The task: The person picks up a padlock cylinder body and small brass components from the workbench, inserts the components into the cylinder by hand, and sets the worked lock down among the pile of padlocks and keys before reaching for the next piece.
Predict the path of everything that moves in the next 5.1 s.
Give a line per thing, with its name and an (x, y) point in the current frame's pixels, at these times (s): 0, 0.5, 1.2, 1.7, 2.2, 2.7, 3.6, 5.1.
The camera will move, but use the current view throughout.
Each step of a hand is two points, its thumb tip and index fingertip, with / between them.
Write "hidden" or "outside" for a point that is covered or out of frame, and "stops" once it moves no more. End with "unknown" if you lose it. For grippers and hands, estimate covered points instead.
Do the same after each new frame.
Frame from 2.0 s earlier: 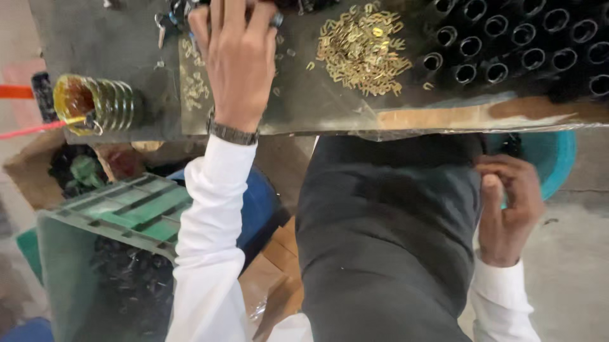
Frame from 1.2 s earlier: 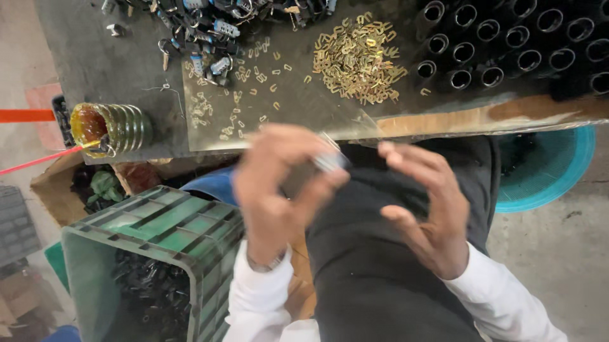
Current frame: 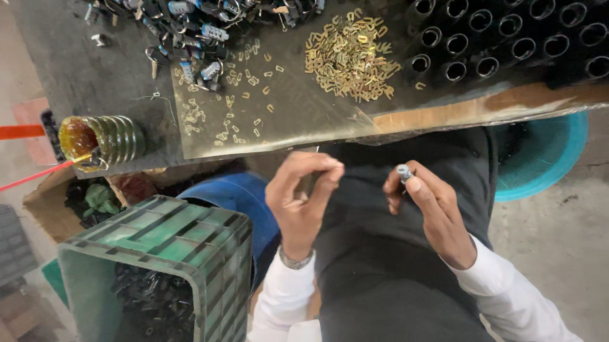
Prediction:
silver lock cylinder with keys: (404, 174) (406, 172) (392, 164) (394, 163) (408, 182) (384, 177) (405, 156) (459, 188)
black tubular lock housing: (487, 66) (487, 66) (487, 66) (487, 66) (487, 66) (487, 66) (490, 175) (477, 198)
small brass U-shaped clip: (341, 166) (378, 162) (383, 154) (388, 154) hidden hidden hidden hidden
left hand: (337, 169)/(329, 162) (369, 164)/(370, 158) (377, 161)/(375, 148) (380, 162)/(377, 154) (401, 185)/(404, 167) (387, 183)/(386, 172) (394, 165)/(414, 143) (449, 201)/(458, 183)
right hand: (413, 177)/(393, 193) (416, 172)/(396, 181) (403, 176)/(389, 165) (403, 176)/(392, 163) (410, 196)/(405, 181) (490, 92)/(518, 62) (480, 176)/(482, 157) (482, 174)/(479, 185)

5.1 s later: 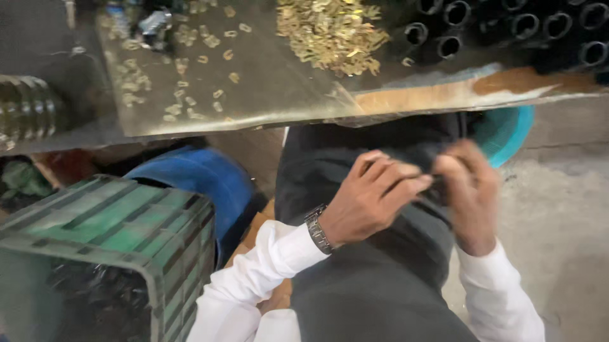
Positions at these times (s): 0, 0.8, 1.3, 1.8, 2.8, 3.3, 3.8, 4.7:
silver lock cylinder with keys: hidden outside (367, 172) (397, 167) (373, 164) (379, 153) (365, 150) (367, 148)
small brass U-shaped clip: hidden hidden hidden hidden hidden (313, 129) (353, 139) (353, 146)
left hand: (418, 194)/(428, 176) outside (357, 152)/(340, 123) (287, 95)/(301, 62) (286, 102)/(290, 75) (309, 134)/(305, 125) (343, 146)/(342, 135) (343, 151)/(342, 141)
right hand: (450, 163)/(446, 175) (510, 169)/(486, 159) (357, 182)/(342, 183) (399, 179)/(379, 174) (388, 167)/(359, 174) (395, 150)/(364, 164) (372, 166)/(357, 140) (374, 163)/(382, 152)

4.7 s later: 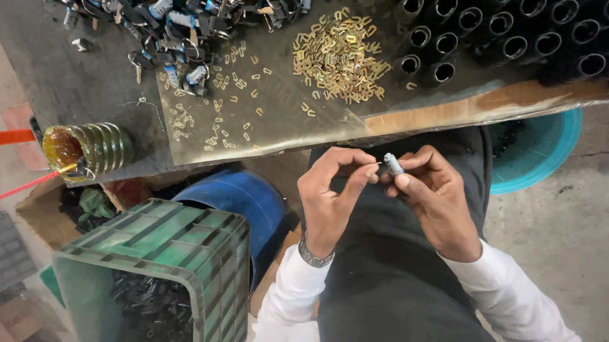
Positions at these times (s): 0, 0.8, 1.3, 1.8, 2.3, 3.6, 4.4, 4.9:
silver lock cylinder with keys: (393, 165) (404, 178) (414, 182) (399, 188) (366, 184) (429, 192) (466, 201) hidden
black tubular lock housing: (443, 72) (443, 72) (443, 72) (443, 72) (443, 72) (463, 196) (477, 208) hidden
small brass U-shaped clip: (379, 163) (397, 174) (407, 178) hidden hidden hidden hidden hidden
left hand: (370, 168)/(368, 159) (391, 182)/(385, 176) (404, 188)/(399, 182) (392, 191)/(398, 177) (373, 189)/(382, 176) (411, 196)/(405, 189) (459, 220)/(473, 205) (297, 55)/(291, 36)
right hand: (400, 178)/(408, 168) (405, 187)/(420, 189) (414, 188)/(428, 196) (404, 220)/(438, 187) (432, 88)/(462, 70) (488, 179)/(483, 181) (484, 183)/(483, 198) (570, 148)/(573, 142)

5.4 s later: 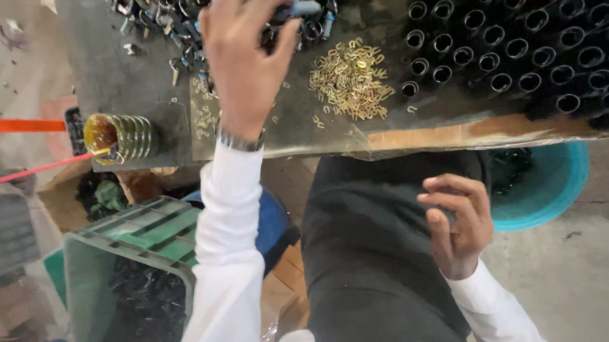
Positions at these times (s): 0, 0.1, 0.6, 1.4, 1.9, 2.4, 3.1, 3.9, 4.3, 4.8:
silver lock cylinder with keys: hidden (276, 20) (416, 183) (391, 193) (360, 194) (347, 188) (353, 193) (361, 201) (372, 206) (358, 201)
silver lock cylinder with keys: hidden hidden hidden hidden (253, 75) (251, 114) stops
small brass U-shaped clip: hidden hidden hidden hidden hidden hidden (281, 127) (281, 127) (277, 138) (286, 187)
right hand: (433, 204)/(429, 196) (421, 203)/(419, 193) (402, 180)/(379, 175) (393, 202)/(378, 192) (365, 206)/(355, 182) (343, 201)/(347, 184) (344, 203)/(363, 195) (351, 210)/(361, 197) (362, 216)/(377, 204) (352, 213)/(367, 204)

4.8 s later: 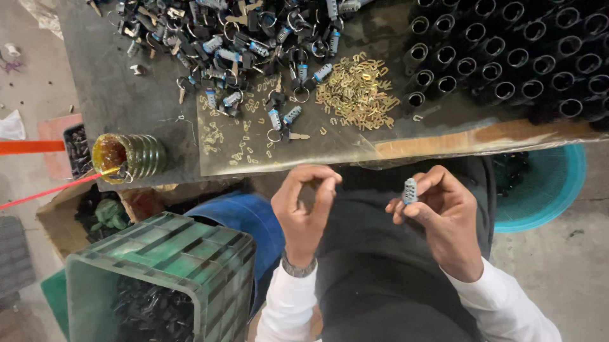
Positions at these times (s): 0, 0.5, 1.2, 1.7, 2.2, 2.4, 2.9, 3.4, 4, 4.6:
silver lock cylinder with keys: (410, 192) (407, 190) (404, 193) (368, 194) (367, 203) (360, 193) (375, 165) (401, 188) (421, 187) (486, 198)
black tubular lock housing: (447, 84) (447, 84) (447, 84) (447, 84) (447, 84) (445, 94) (494, 198) (458, 200) (460, 202) (515, 209)
small brass U-shaped clip: (338, 180) (393, 183) (400, 189) hidden hidden hidden hidden hidden hidden hidden
left hand: (332, 178)/(330, 172) (386, 186)/(383, 176) (392, 195)/(391, 185) (366, 203)/(369, 191) (372, 212)/(376, 199) (367, 201)/(375, 189) (359, 171)/(384, 153) (390, 190)/(399, 187) (407, 192)/(406, 184) (419, 196)/(414, 166)
right hand: (405, 204)/(419, 195) (403, 203)/(418, 193) (399, 211)/(415, 197) (418, 194)/(446, 175) (442, 115)/(455, 90) (433, 117)/(449, 96) (492, 184)/(495, 170) (472, 179)/(460, 173) (461, 175)/(462, 178) (517, 184)/(505, 195)

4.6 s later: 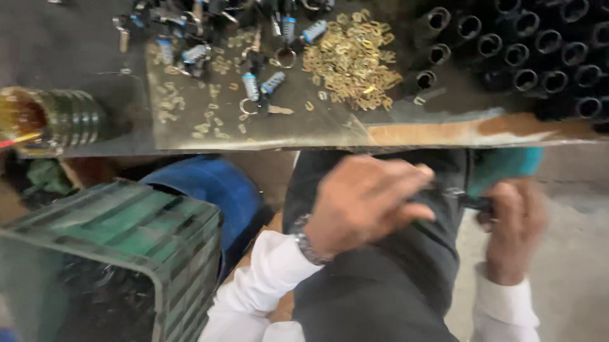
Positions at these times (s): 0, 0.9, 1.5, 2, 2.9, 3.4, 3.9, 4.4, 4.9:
silver lock cylinder with keys: (250, 86) (384, 197) (407, 184) (403, 180) (395, 181) (392, 176) (393, 180) (393, 185) (402, 217)
small brass U-shaped clip: hidden hidden hidden hidden hidden (381, 153) (418, 184) (422, 188) hidden
left hand: (410, 208)/(409, 176) (392, 182)/(389, 148) (394, 160)/(392, 124) (368, 142)/(369, 139) (382, 160)/(373, 127) (374, 156)/(373, 148) (405, 186)/(409, 175) (412, 193)/(415, 184) (428, 226)/(429, 210)
right hand: (502, 190)/(487, 199) (394, 209)/(374, 206) (419, 195)/(403, 198) (416, 190)/(400, 195) (418, 190)/(396, 195) (410, 187)/(391, 186) (413, 195)/(394, 188) (410, 204)/(398, 190) (423, 226)/(415, 215)

